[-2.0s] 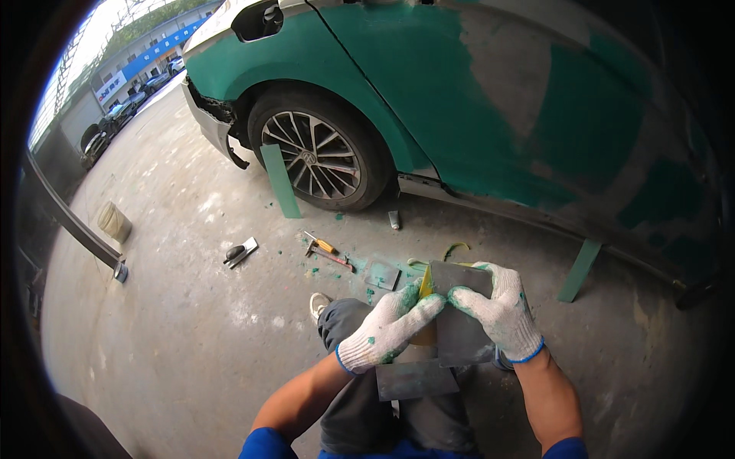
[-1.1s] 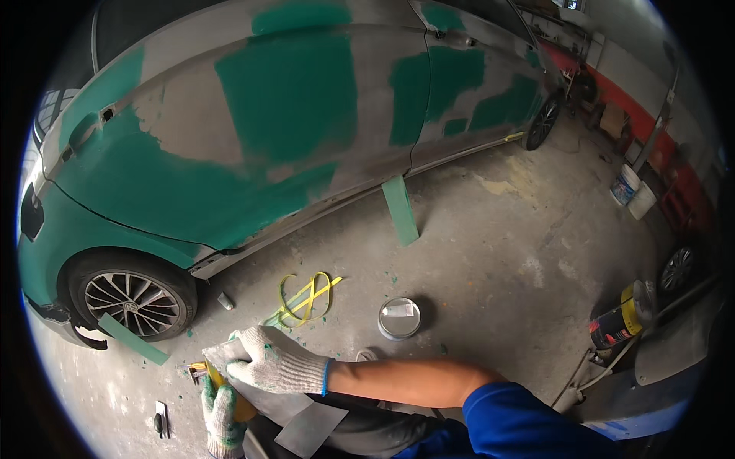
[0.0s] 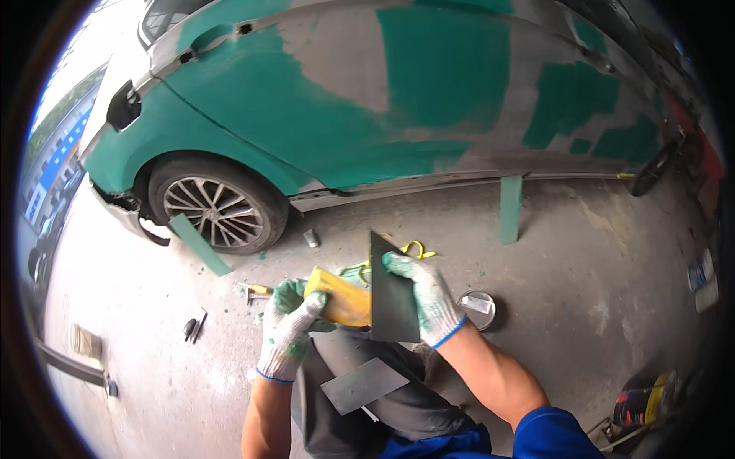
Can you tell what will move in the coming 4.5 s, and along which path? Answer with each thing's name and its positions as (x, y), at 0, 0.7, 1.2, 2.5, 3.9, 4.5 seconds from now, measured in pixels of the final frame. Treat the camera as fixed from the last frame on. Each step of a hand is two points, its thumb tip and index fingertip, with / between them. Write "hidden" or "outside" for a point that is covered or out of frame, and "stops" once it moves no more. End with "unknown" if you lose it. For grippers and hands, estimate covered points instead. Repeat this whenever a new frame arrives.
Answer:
yellow plastic spreader: (341, 299) (337, 307) hidden (340, 302) (334, 311) (337, 317)
grey metal scraper blade: (393, 290) (370, 323) (358, 341) (386, 309) (380, 314) (382, 315)
left hand: (318, 298)/(314, 290) (356, 320)/(349, 293) (358, 324)/(354, 306) (334, 305)/(331, 281) (344, 325)/(336, 296) (346, 329)/(345, 307)
right hand: (383, 265)/(372, 269) (357, 309)/(357, 294) (350, 321)/(346, 306) (385, 276)/(372, 276) (375, 298)/(376, 282) (370, 305)/(373, 287)

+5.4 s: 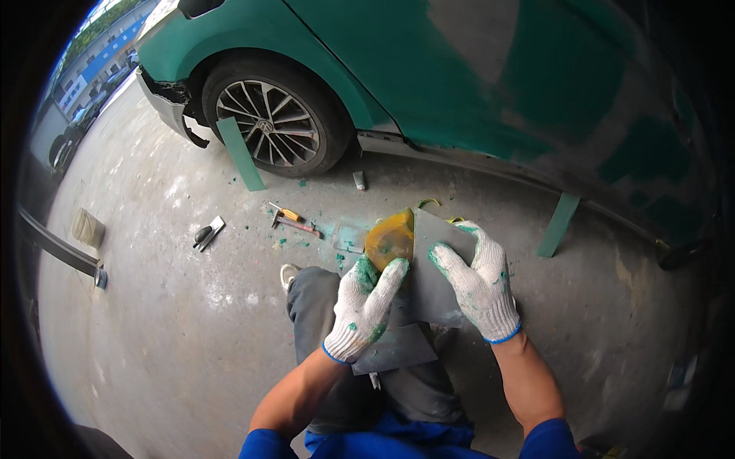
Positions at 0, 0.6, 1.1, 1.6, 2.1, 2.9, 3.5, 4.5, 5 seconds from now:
yellow plastic spreader: (392, 241) (392, 256) (387, 267) (395, 266) (407, 260) (400, 270) (398, 279) (409, 296) (400, 270)
grey metal scraper blade: (442, 270) (438, 289) (433, 301) (439, 302) (453, 286) (439, 314) (445, 305) (459, 292) (455, 277)
left hand: (401, 266)/(398, 255) (407, 283)/(402, 280) (397, 294)/(398, 284) (408, 291)/(406, 276) (423, 289)/(417, 275) (415, 296)/(414, 285) (413, 304)/(409, 293) (414, 305)/(406, 289) (413, 300)/(406, 272)
right hand: (440, 249)/(451, 228) (431, 278)/(442, 251) (428, 291)/(431, 270) (434, 287)/(437, 267) (450, 264)/(459, 252) (428, 307)/(428, 284) (437, 292)/(452, 267) (451, 276)/(458, 253) (449, 262)/(462, 236)

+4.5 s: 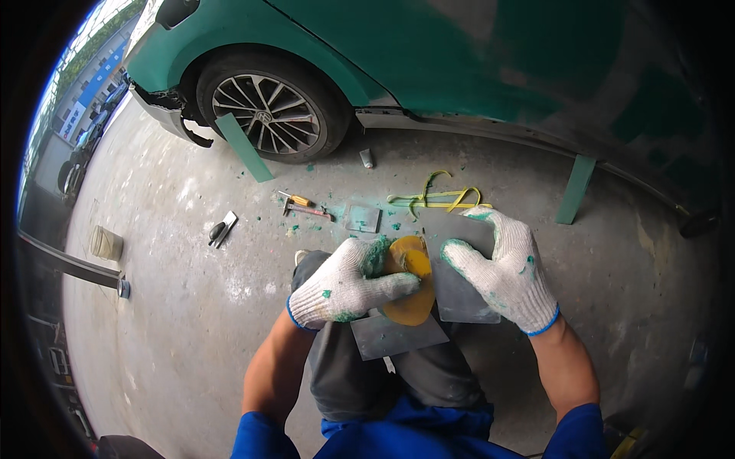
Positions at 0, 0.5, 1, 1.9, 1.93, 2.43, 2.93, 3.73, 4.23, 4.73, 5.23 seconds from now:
yellow plastic spreader: (409, 275) (399, 248) (399, 257) (396, 276) (395, 285) (409, 275) (408, 279) (414, 272) (403, 281) (419, 274) (404, 283)
grey metal scraper blade: (462, 269) (458, 251) (454, 263) (450, 285) (444, 293) (461, 277) (459, 277) (462, 270) (448, 294) (465, 269) (446, 298)
left hand: (414, 285)/(407, 267) (413, 279)/(407, 249) (412, 296)/(406, 259) (413, 307)/(407, 245) (413, 310)/(409, 248) (419, 315)/(409, 247) (421, 321)/(409, 252) (425, 303)/(415, 243) (420, 304)/(413, 247) (425, 306)/(421, 239) (415, 307)/(407, 251)
right hand: (452, 251)/(458, 224) (450, 235)/(463, 206) (450, 241)/(452, 221) (440, 265)/(445, 243) (435, 272)/(438, 248) (453, 258)/(458, 238) (449, 261)/(458, 240) (450, 254)/(461, 230) (442, 276)/(449, 251) (455, 249)/(472, 226) (440, 272)/(450, 249)

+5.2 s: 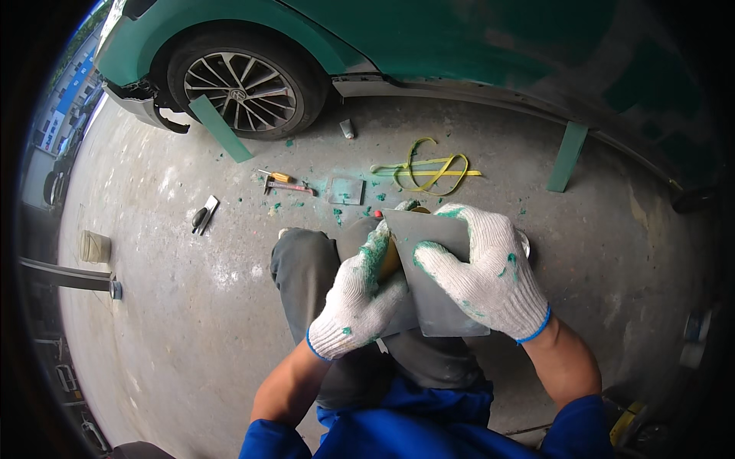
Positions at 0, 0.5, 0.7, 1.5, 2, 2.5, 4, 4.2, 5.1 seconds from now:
yellow plastic spreader: (390, 259) (397, 252) (394, 255) (403, 245) (394, 242) (385, 258) (396, 248) (393, 256) (382, 245)
grey metal scraper blade: (438, 275) (447, 262) (445, 268) (458, 246) (448, 248) (430, 271) (441, 261) (426, 279) (426, 258)
left hand: (404, 285)/(391, 223) (413, 285)/(397, 221) (412, 282)/(396, 224) (414, 278)/(402, 229) (414, 270)/(393, 222) (407, 286)/(397, 236) (410, 279)/(398, 222) (403, 282)/(397, 233) (400, 275)/(391, 227)
right hand: (429, 246)/(440, 219) (435, 249)/(441, 222) (433, 250)/(439, 223) (449, 222)/(461, 207) (438, 223)/(454, 199) (420, 255)/(429, 222) (431, 241)/(441, 215) (415, 257)/(421, 237) (413, 234)/(426, 213)

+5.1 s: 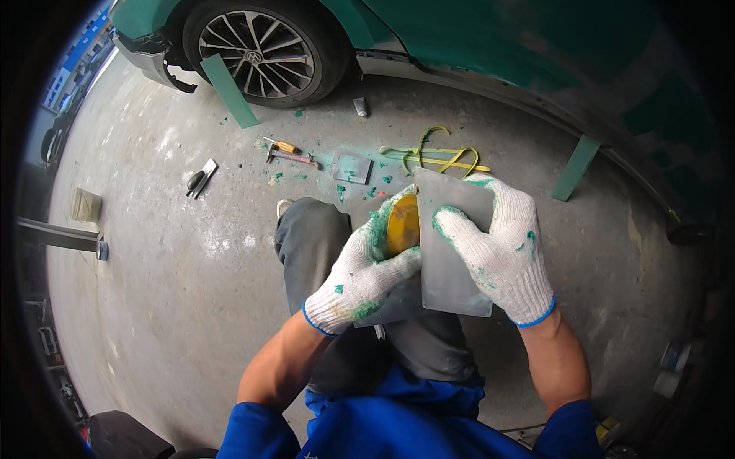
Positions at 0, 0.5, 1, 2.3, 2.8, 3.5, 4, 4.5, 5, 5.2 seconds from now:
yellow plastic spreader: (404, 225) (397, 227) (409, 222) (410, 226) (412, 225) (407, 245) (417, 225) (415, 232) (406, 237) (405, 238)
grey metal scraper blade: (455, 243) (445, 254) (461, 239) (456, 238) (461, 240) (452, 258) (485, 228) (475, 237) (468, 253) (467, 259)
left hand: (422, 259)/(413, 207) (415, 257)/(405, 204) (424, 258)/(412, 194) (422, 266)/(403, 190) (429, 259)/(417, 200) (421, 266)/(423, 219) (431, 264)/(421, 221) (430, 271)/(428, 228) stops
right hand: (447, 217)/(458, 198) (434, 231)/(441, 215) (449, 224)/(464, 197) (443, 217)/(459, 186) (449, 220)/(465, 190) (444, 237)/(454, 209) (476, 209)/(488, 184) (467, 217)/(479, 195) (454, 236)/(454, 210) (457, 237)/(462, 213)

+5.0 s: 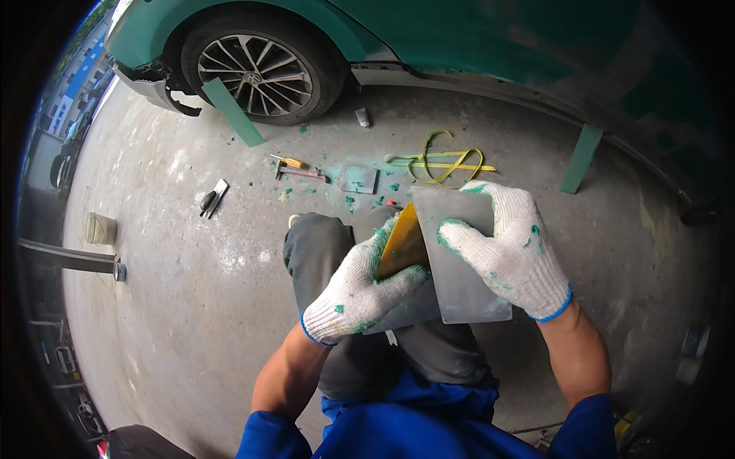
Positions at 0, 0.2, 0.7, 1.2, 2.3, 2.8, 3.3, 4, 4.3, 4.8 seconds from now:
yellow plastic spreader: (403, 244) (402, 246) (413, 250) (414, 238) (404, 228) (404, 220) (400, 217) (443, 206) (474, 198) (450, 152)
grey metal scraper blade: (463, 256) (461, 262) (470, 251) (475, 245) (457, 255) (466, 247) (447, 275) (470, 277) (548, 198) (509, 201)
left hand: (423, 278)/(420, 235) (423, 279)/(422, 233) (427, 283)/(425, 226) (424, 270)/(421, 222) (426, 254)/(420, 221) (415, 253)/(406, 219) (414, 261)/(406, 219) (423, 256)/(425, 213) (460, 207)/(465, 170) (466, 173)/(459, 158)
right hand: (448, 241)/(447, 215) (448, 241)/(454, 217) (459, 239)/(464, 217) (462, 239)/(458, 218) (450, 231)/(467, 203) (457, 233)/(471, 205) (430, 263)/(436, 236) (462, 257)/(465, 237) (538, 191)/(547, 161) (520, 175)/(523, 167)

